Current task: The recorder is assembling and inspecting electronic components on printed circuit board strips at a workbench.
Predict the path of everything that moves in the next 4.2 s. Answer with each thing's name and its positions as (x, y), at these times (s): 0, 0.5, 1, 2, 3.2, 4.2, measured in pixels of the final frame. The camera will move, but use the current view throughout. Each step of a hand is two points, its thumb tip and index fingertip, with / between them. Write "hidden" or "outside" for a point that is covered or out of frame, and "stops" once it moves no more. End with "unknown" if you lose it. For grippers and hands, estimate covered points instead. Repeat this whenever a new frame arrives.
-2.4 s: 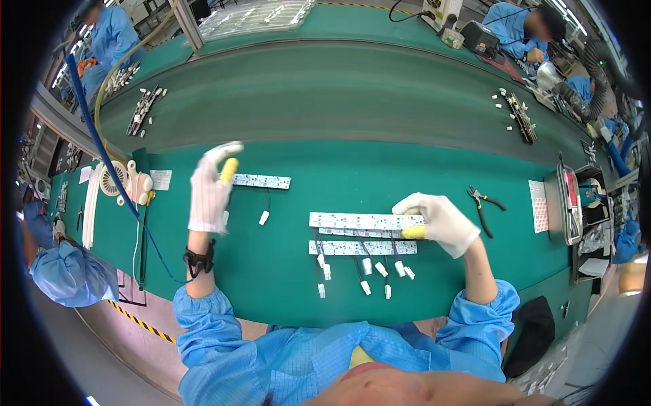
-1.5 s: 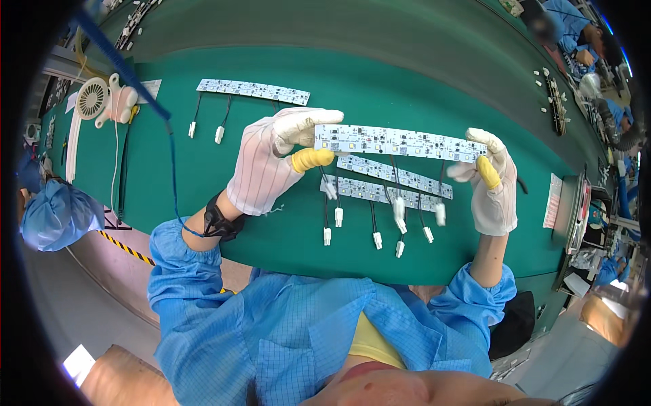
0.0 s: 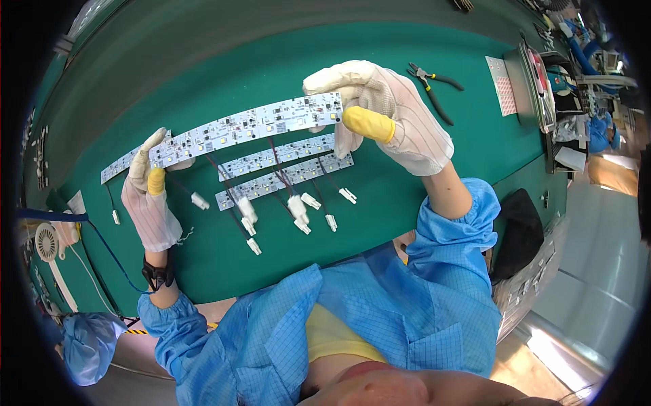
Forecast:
left hand: (159, 161)/(157, 133) (164, 171)/(152, 140) (184, 195)/(172, 146) (175, 195)/(165, 143) (160, 175)/(163, 139) (152, 154)/(175, 141)
right hand: (343, 112)/(318, 79) (343, 110)/(322, 78) (348, 94)/(333, 70) (350, 101)/(333, 73) (371, 112)/(325, 73) (340, 97)/(324, 104)

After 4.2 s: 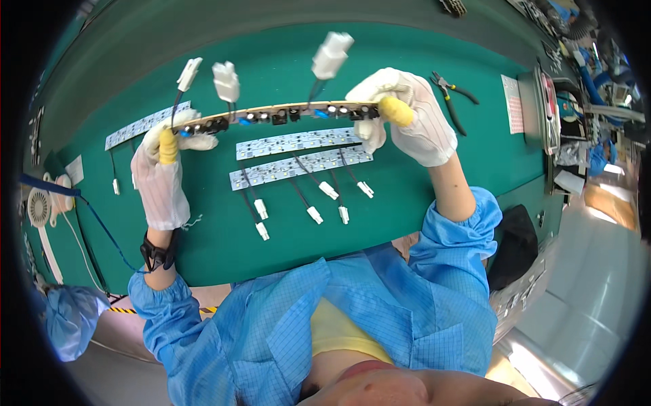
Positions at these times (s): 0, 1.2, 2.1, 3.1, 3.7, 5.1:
white LED circuit board strip with three wired connectors: (277, 114) (142, 113) stops
white LED circuit board strip with three wired connectors: (298, 141) (314, 138) (282, 111) (275, 116) (274, 109) (276, 104)
left hand: (169, 123)/(193, 114) (104, 114)/(100, 97) (220, 167)/(213, 120) (188, 160)/(182, 114) (171, 130)/(180, 104) (194, 130)/(189, 99)
right hand: (379, 91)/(356, 97) (383, 141)/(358, 114) (397, 80)/(371, 54) (386, 99)/(368, 70) (380, 104)/(357, 80) (393, 108)/(366, 68)

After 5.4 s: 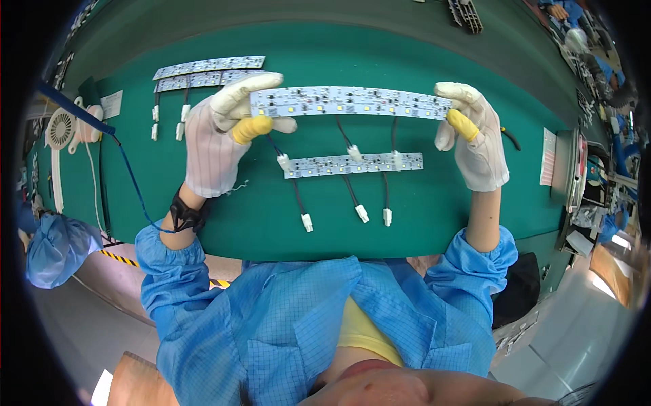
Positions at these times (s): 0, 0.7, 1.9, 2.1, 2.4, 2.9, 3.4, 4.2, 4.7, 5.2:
white LED circuit board strip with three wired connectors: (352, 101) (347, 105) (355, 97) (358, 98) (348, 98) (226, 45) stops
white LED circuit board strip with three wired connectors: (354, 163) (354, 163) (354, 163) (354, 163) (354, 163) (354, 163) (361, 164) (298, 84) (368, 94) (380, 104)
bunch of circuit board strips with wired connectors: (465, 14) (465, 14) (465, 14) (465, 14) (465, 14) (465, 14) outside (386, 112) (375, 120) (375, 120)
left hand: (271, 118)/(271, 74) (254, 89)/(253, 63) (256, 94)/(266, 82) (252, 93)/(271, 81) (256, 94)/(272, 73) (148, 51)/(150, 29) (297, 176)/(323, 152) (248, 111)/(253, 65) (262, 117)/(265, 80) (287, 119)/(282, 71)
right hand: (450, 113)/(439, 90) (452, 139)/(429, 98) (458, 107)/(432, 104) (458, 99)/(435, 103) (432, 124)/(424, 87) (405, 86)/(411, 47) outside (398, 128)/(370, 98) (456, 196)/(420, 68) (467, 116)/(441, 89)

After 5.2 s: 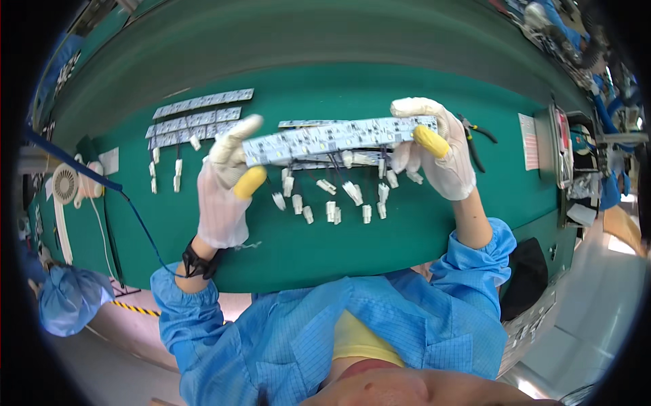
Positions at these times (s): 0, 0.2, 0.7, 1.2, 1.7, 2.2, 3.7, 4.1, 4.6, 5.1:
white LED circuit board strip with three wired connectors: (341, 136) (331, 138) (334, 147) (331, 147) (329, 146) (336, 146) (338, 171) (339, 174) (318, 143) (324, 146)
left hand: (262, 167)/(253, 123) (263, 174)/(256, 133) (267, 191)/(261, 143) (253, 188)/(253, 136) (239, 174)/(238, 132) (230, 172)/(223, 129) (296, 223)/(287, 183) (297, 223)/(292, 185) (235, 166)/(244, 129) (241, 169)/(238, 130)
right hand: (421, 128)/(396, 108) (425, 126)/(401, 102) (440, 146)/(408, 104) (436, 137)/(412, 108) (435, 147)/(408, 114) (421, 146)/(402, 118) (380, 155)/(396, 154) (388, 156)/(402, 155) (417, 135)/(400, 116) (425, 143)/(409, 117)

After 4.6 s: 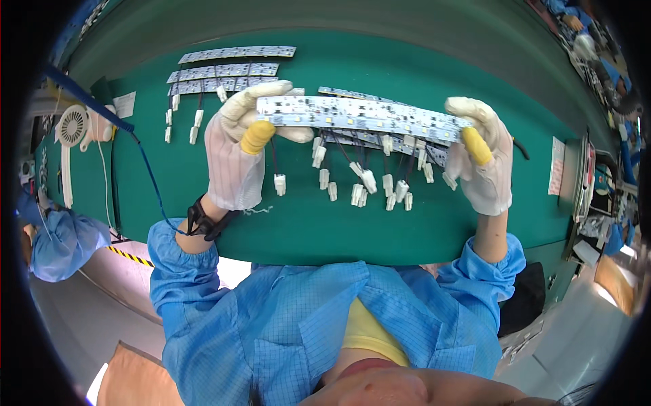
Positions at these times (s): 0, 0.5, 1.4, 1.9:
white LED circuit board strip with three wired connectors: (364, 115) (371, 119) (378, 114) (362, 116)
left hand: (268, 121)/(282, 83) (272, 126)/(274, 83) (257, 108)/(258, 73) (276, 139)/(279, 86)
right hand: (468, 132)/(451, 108) (476, 142)/(461, 111) (477, 145)/(455, 108) (469, 127)/(453, 98)

